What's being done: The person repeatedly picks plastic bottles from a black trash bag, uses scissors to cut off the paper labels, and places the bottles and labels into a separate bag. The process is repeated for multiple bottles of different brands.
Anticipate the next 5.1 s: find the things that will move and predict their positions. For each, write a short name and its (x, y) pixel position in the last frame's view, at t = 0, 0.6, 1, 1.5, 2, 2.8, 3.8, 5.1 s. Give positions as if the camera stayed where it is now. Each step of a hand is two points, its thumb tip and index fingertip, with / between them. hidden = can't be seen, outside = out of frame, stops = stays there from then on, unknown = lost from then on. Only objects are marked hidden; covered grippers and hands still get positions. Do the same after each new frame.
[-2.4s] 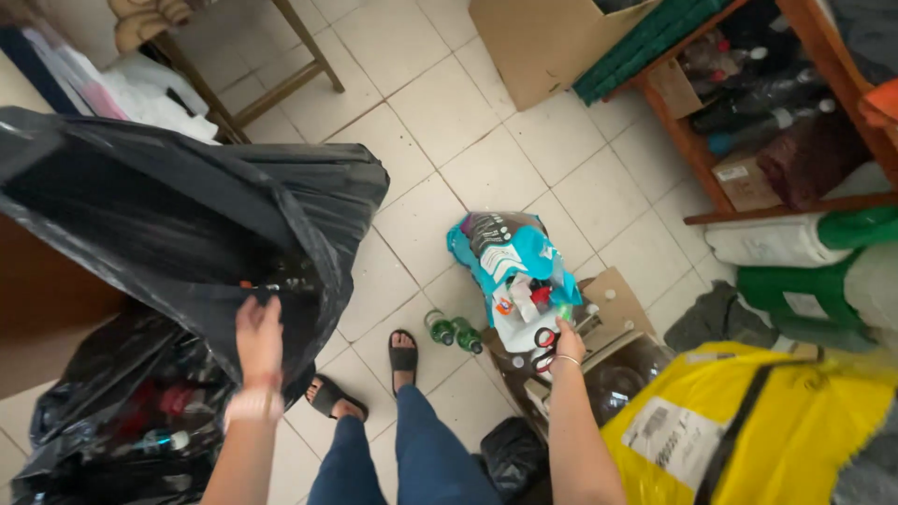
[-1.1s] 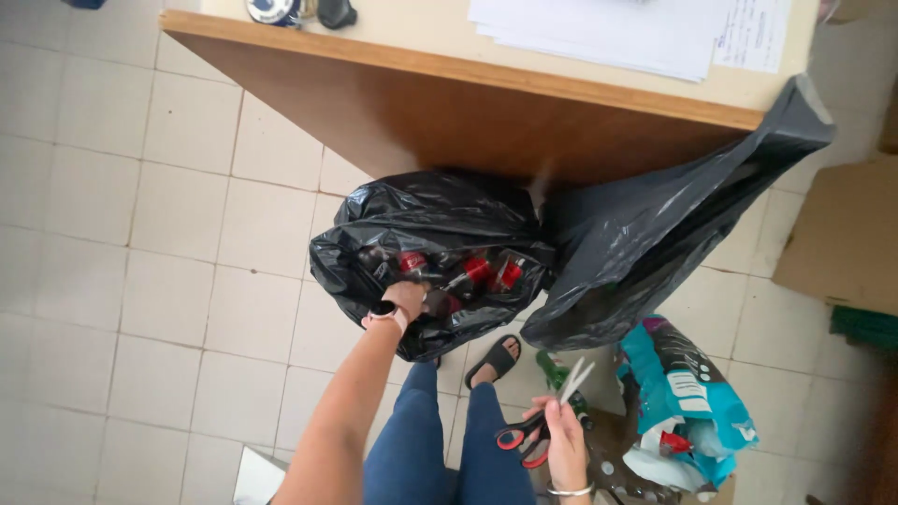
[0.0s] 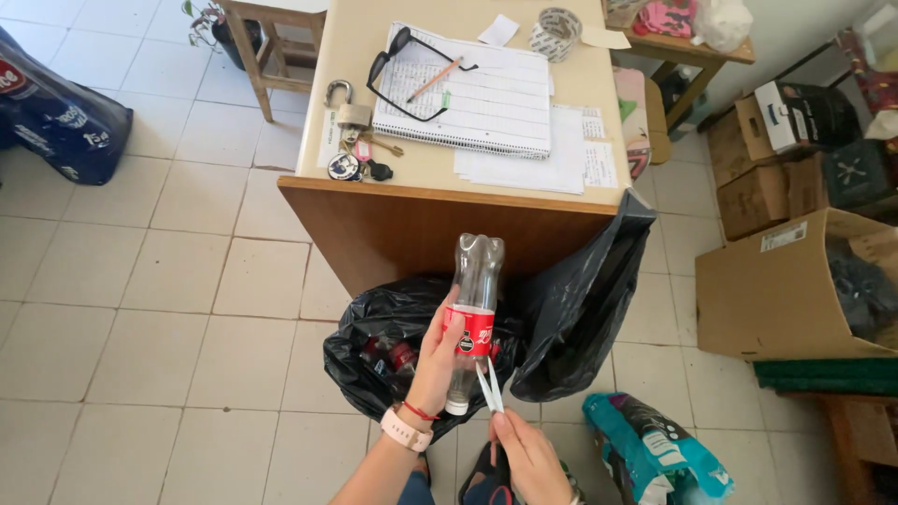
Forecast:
red-and-black scissors: (497, 428) (545, 387) (528, 447) (595, 499) (628, 495) (640, 454) (675, 443) (650, 414)
clear bottle with white cap: (471, 320) (493, 370) (525, 360) (564, 383) (573, 383) (599, 360) (629, 398) (623, 392)
red-and-white bottle label: (470, 331) (488, 381) (502, 363) (534, 388) (516, 382) (569, 420) (572, 429) (567, 404)
left hand: (461, 318)/(457, 288) (481, 362)/(485, 331) (494, 350)/(507, 353) (554, 362)/(558, 365) (527, 364)/(532, 371) (607, 384)/(591, 370) (629, 407)/(609, 408) (628, 420)/(592, 404)
right hand: (498, 408)/(491, 442) (552, 353)/(538, 383) (498, 417)/(516, 398) (592, 448)/(554, 431) (606, 449)/(591, 421) (604, 431)/(629, 412) (648, 421)/(648, 425) (650, 414)/(641, 403)

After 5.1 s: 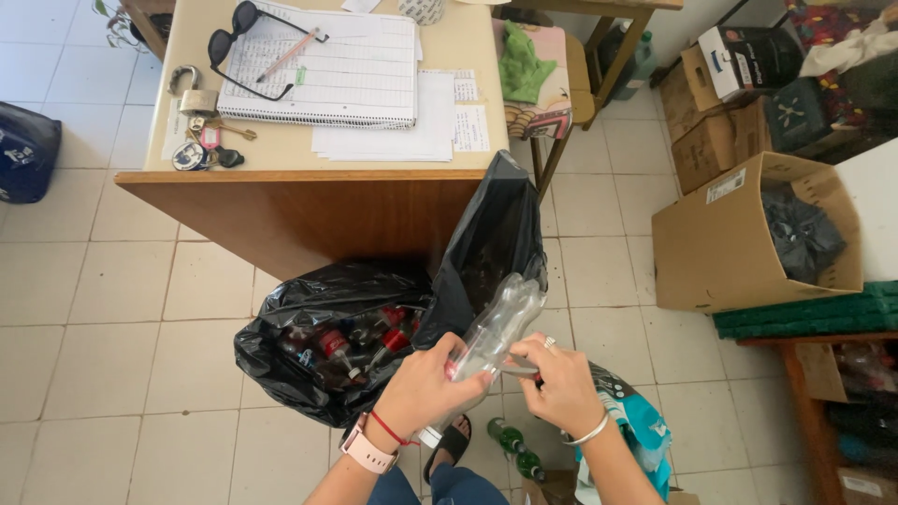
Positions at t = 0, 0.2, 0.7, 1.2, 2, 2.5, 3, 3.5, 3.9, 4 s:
red-and-black scissors: (525, 370) (534, 374) (530, 379) (528, 378) (543, 464) (562, 489) (609, 500) outside outside outside
clear bottle with white cap: (485, 351) (487, 354) (477, 362) (472, 350) (497, 311) stops
red-and-white bottle label: (453, 369) (456, 373) (449, 405) (483, 416) (522, 429) (548, 424) (621, 467) (606, 454) stops
gray-black trash bag: (494, 245) (494, 245) (494, 245) (494, 245) (494, 245) (494, 245) (487, 252) (527, 259) stops
left hand: (487, 377)/(462, 366) (488, 369)/(471, 374) (477, 371)/(466, 383) (467, 352)/(463, 357) (518, 393)/(524, 394) (521, 371)/(526, 357) (452, 385)/(453, 373) (488, 402)/(488, 397) stops
right hand: (527, 370)/(515, 361) (518, 364)/(516, 367) (502, 372)/(503, 352) (507, 364)/(504, 371) (529, 433)/(527, 434) (561, 446)/(561, 450) (624, 475)/(625, 489) (634, 476)/(635, 498) (640, 484)/(648, 500) (654, 476)/(653, 499)

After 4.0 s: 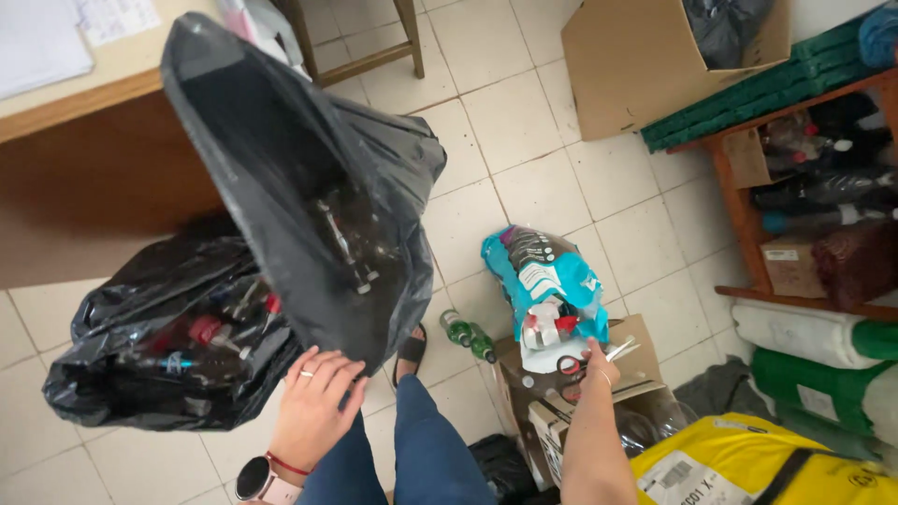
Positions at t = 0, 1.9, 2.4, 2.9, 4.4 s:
red-and-black scissors: (584, 368) hidden hidden hidden (416, 414)
clear bottle with black cap: hidden hidden hidden (142, 349) (364, 336)
left hand: (364, 379)/(363, 368) (278, 386)/(281, 369) (190, 342)/(201, 360) (161, 341)/(132, 351) (360, 322)/(352, 267)
right hand: (588, 337)/(591, 354) (605, 327)/(611, 344) unknown

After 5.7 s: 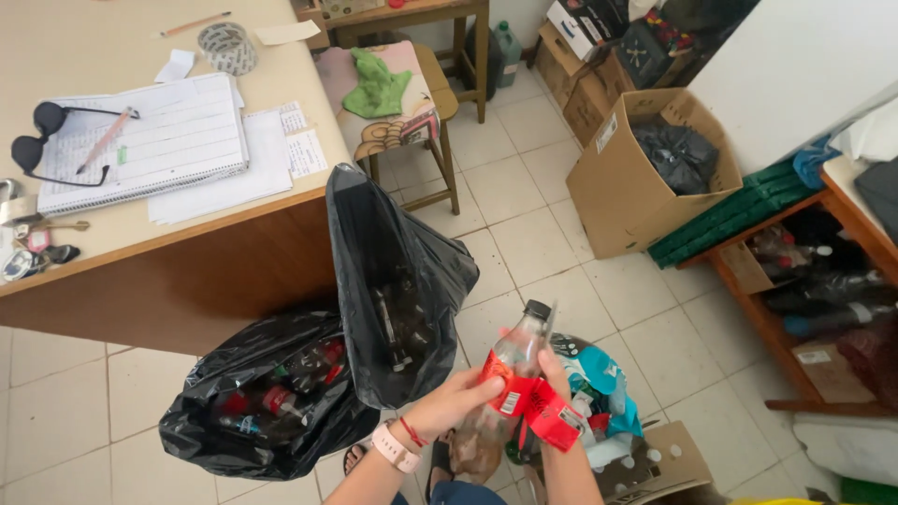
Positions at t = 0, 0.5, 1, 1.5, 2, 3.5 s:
red-and-black scissors: (528, 407) (554, 369) (569, 377) (569, 408) (551, 413) (598, 470)
clear bottle with black cap: (502, 393) (520, 373) (517, 385) (508, 389) (520, 386) hidden
red Coca-Cola label: (525, 400) (516, 404) (489, 408) (405, 350) (392, 379) (569, 438)
left hand: (502, 380)/(510, 394) (481, 352)/(491, 360) (460, 339)/(470, 347) (373, 311)/(380, 312) (349, 347)/(361, 343) (373, 456)/(374, 438)
right hand: (540, 350)/(506, 334) (540, 346)/(540, 345) (532, 360)/(532, 355) (575, 361)/(563, 361) (568, 359)/(580, 361) (588, 442)/(596, 457)

